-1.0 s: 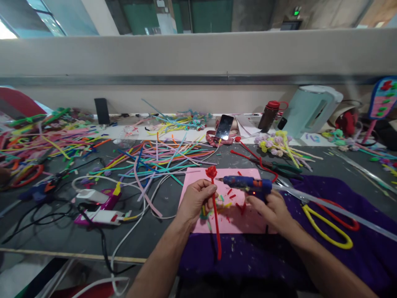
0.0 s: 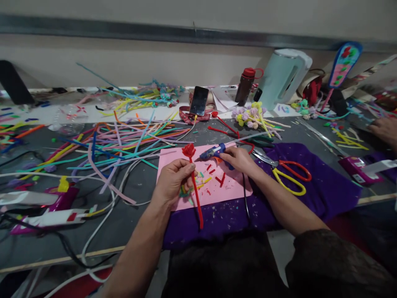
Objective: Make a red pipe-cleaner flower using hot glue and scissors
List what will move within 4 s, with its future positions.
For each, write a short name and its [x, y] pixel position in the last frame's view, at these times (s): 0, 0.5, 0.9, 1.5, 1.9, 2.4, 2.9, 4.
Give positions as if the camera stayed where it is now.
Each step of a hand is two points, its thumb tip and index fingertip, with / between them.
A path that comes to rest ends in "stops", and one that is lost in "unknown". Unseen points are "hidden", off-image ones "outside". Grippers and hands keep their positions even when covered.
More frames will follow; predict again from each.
red pipe-cleaner flower with stem: [194, 182] [196, 182] [198, 185] [201, 188] [199, 190] [197, 192] [198, 192] [190, 197]
short red pipe-cleaner piece: [222, 180] [220, 180] [212, 170] [204, 168] [203, 168] [204, 169] [204, 169] [213, 167]
left hand: [196, 166]/[193, 170] [196, 167]/[195, 172] [199, 169]/[198, 174] [204, 173]/[201, 177] [204, 173]/[203, 180] [203, 172]/[201, 179] [204, 173]/[202, 181] [206, 178]/[204, 185]
right hand: [222, 155]/[225, 158] [224, 178]/[223, 178] [224, 171]/[220, 171] [212, 175]/[207, 175] [210, 174]/[209, 176] [210, 172]/[211, 175] [212, 169]/[212, 173] [224, 167]/[222, 168]

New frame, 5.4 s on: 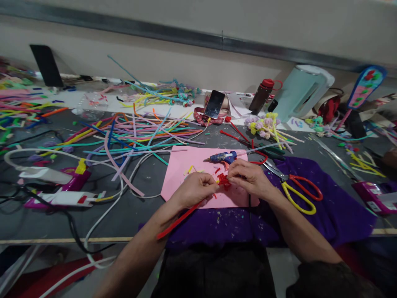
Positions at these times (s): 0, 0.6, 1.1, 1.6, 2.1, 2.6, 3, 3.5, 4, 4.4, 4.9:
red pipe-cleaner flower with stem: [196, 206] [196, 207] [196, 206] [196, 192] [200, 183] [211, 183] [211, 185] [204, 191] [204, 188] [206, 187] [210, 193]
left hand: [222, 187]/[216, 193] [221, 190]/[218, 195] [221, 188]/[217, 194] [213, 174]/[214, 182] [206, 166]/[210, 168] [208, 166]/[214, 165] [207, 167]/[209, 166] [202, 163]/[205, 166] [206, 166]/[206, 167] [210, 169]/[210, 168] [214, 171]/[213, 175]
right hand: [232, 180]/[229, 181] [231, 182]/[229, 184] [233, 181]/[229, 181] [239, 170]/[232, 165] [227, 178]/[221, 176] [211, 174]/[210, 180] [209, 176]/[213, 183] [233, 165]/[228, 170] [243, 173]/[239, 175] [236, 184]/[232, 183] [233, 185]/[230, 186]

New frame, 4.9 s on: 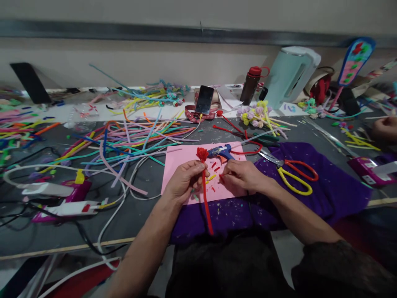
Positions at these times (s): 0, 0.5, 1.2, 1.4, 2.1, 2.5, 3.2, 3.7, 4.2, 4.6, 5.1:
red pipe-cleaner flower with stem: [205, 187] [210, 188] [212, 187] [212, 187] [213, 188] [211, 190] [207, 190] [207, 189] [207, 190] [202, 186] [201, 186]
short red pipe-cleaner piece: [221, 176] [215, 169] [215, 167] [215, 168] [214, 170] [215, 171] [215, 171] [215, 172] [218, 173] hidden hidden
left hand: [206, 166]/[206, 169] [212, 170]/[211, 174] [215, 170]/[213, 174] [216, 172]/[212, 175] [214, 170]/[215, 175] [214, 173]/[212, 174] [213, 172]/[213, 176] [215, 172]/[212, 178] [215, 172]/[212, 180] [208, 168]/[207, 176] [206, 168]/[205, 174]
right hand: [227, 177]/[225, 178] [222, 173]/[219, 175] [219, 175]/[217, 177] [219, 176]/[217, 178] [219, 174]/[220, 172] [219, 173]/[218, 176] [219, 173]/[221, 176] [218, 175]/[219, 178] [221, 176]/[225, 179] [239, 153]/[234, 159] [230, 162]/[235, 161]

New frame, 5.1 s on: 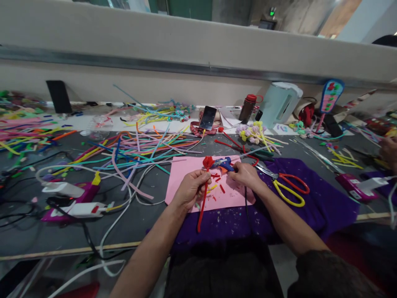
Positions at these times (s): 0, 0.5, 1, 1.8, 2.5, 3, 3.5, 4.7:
red pipe-cleaner flower with stem: [205, 190] [203, 187] [200, 187] [195, 186] [197, 192] stops
blue hot glue gun: [225, 164] [227, 156] [240, 151] [233, 159] [228, 166] [226, 169] stops
left hand: [211, 174]/[209, 181] [207, 172]/[206, 178] [203, 170]/[203, 178] [200, 170]/[197, 174] [200, 171]/[200, 177] stops
right hand: [230, 173]/[235, 172] [237, 164]/[233, 161] [241, 165]/[240, 156] [239, 170]/[231, 168] [232, 182]/[226, 176] [230, 184]/[226, 177] [230, 184]/[227, 180] [231, 184]/[226, 181]

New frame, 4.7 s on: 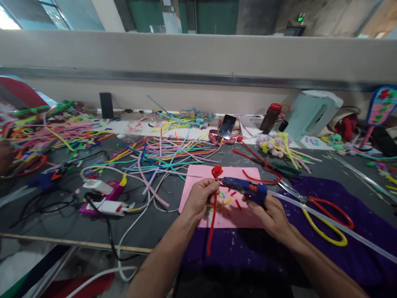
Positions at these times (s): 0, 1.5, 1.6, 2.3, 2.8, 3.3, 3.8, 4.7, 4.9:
red pipe-cleaner flower with stem: [215, 205] [217, 208] [217, 208] [212, 212] [213, 217] [212, 220] [213, 222] [218, 201] [217, 196]
blue hot glue gun: [247, 188] [236, 173] stops
short red pipe-cleaner piece: [238, 204] [227, 191] [227, 191] [238, 180] [241, 190] [240, 193] hidden hidden hidden
left hand: [220, 183]/[218, 189] [224, 186]/[223, 194] [224, 186]/[223, 194] [231, 196]/[230, 202] [232, 203]/[233, 210] [234, 206]/[233, 212] [234, 206]/[233, 213] [226, 187]/[228, 191] [222, 182]/[224, 183]
right hand: [252, 204]/[246, 199] [233, 195]/[229, 191] [233, 196]/[229, 191] [246, 180]/[240, 180] [245, 190]/[243, 192] [246, 195]/[244, 196] [244, 199]/[241, 199] [252, 180]/[248, 182] [233, 189]/[229, 193]

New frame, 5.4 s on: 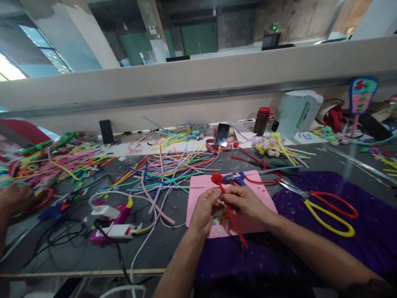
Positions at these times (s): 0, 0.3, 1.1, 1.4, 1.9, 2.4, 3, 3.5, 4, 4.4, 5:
red pipe-cleaner flower with stem: [228, 206] [234, 204] [233, 207] [231, 205] [231, 208] [229, 206] [225, 210] [224, 211] [220, 211] [223, 212] [224, 212]
blue hot glue gun: [236, 178] [236, 178] [236, 178] [236, 178] [236, 178] [236, 178] [237, 178] [239, 172] [254, 167] [254, 176] [255, 179]
right hand: [223, 198]/[228, 207] [230, 196]/[234, 204] [230, 201]/[233, 209] [229, 199]/[230, 204] [230, 197]/[224, 187] [242, 187]/[236, 182] [245, 190]/[254, 191] [250, 181]/[251, 183] [260, 186]/[256, 181] [259, 192]/[251, 185] [260, 196]/[255, 187]

